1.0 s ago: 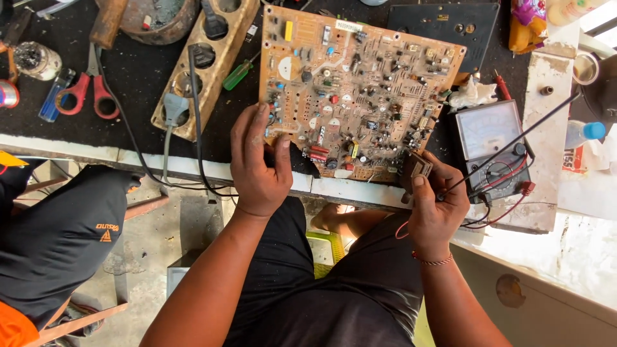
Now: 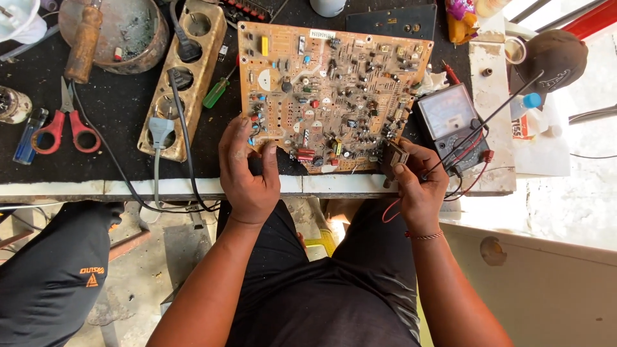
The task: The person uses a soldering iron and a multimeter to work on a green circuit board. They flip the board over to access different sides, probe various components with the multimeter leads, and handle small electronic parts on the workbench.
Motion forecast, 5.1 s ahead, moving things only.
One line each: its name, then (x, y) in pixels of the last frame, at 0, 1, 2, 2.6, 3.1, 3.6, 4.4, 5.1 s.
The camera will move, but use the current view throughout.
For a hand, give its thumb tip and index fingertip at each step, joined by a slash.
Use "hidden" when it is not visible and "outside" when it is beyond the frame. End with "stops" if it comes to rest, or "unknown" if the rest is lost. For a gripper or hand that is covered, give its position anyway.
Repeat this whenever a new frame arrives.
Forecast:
large green and tan circuit board: (330, 96) (350, 119) (357, 205) (341, 173) (390, 91) (351, 119) (349, 132) (347, 135)
long thin brown-handled screwdriver: (472, 133) (484, 140) (488, 211) (467, 132) (553, 129) (467, 122) (425, 121) (421, 90)
left hand: (273, 144)/(248, 122) (304, 141)/(252, 126) (300, 197)/(265, 151) (276, 203)/(269, 185) (276, 125)/(293, 48) (274, 167)/(260, 108) (281, 171)/(281, 121) (271, 175)/(269, 150)
right hand: (397, 163)/(405, 143) (394, 185)/(425, 153) (441, 218)/(457, 180) (466, 186)/(423, 172) (492, 152)/(482, 156) (416, 157)/(414, 144) (413, 162)/(424, 142) (446, 134)/(444, 118)

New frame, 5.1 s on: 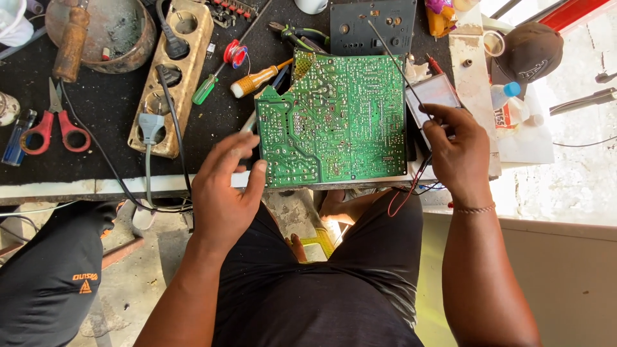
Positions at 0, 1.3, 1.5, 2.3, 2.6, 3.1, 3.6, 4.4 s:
wooden-handled soldering iron: (78, 19) (78, 19) (74, 16) (221, 205) (363, 193) (419, 169) (356, 146) (364, 147)
long thin brown-handled screwdriver: (405, 79) (247, 93) stops
blue and silver desoldering pump: (254, 118) (254, 118) (254, 118) (254, 118) (254, 118) (254, 118) (263, 105) (184, 76)
left hand: (262, 164)/(259, 139) (111, 75)/(86, 52) (102, 54)/(56, 28) (229, 246)/(198, 249) (296, 293)/(305, 268) (232, 135)/(233, 129) (248, 131)/(246, 117) (190, 130)/(168, 122)
right hand: (430, 119)/(427, 105) (198, 169)/(209, 116) (204, 180)/(204, 130) (228, 258)/(202, 212) (310, 243)/(335, 222) (376, 200)/(400, 176) (323, 184)/(343, 158) (336, 187)/(349, 161)

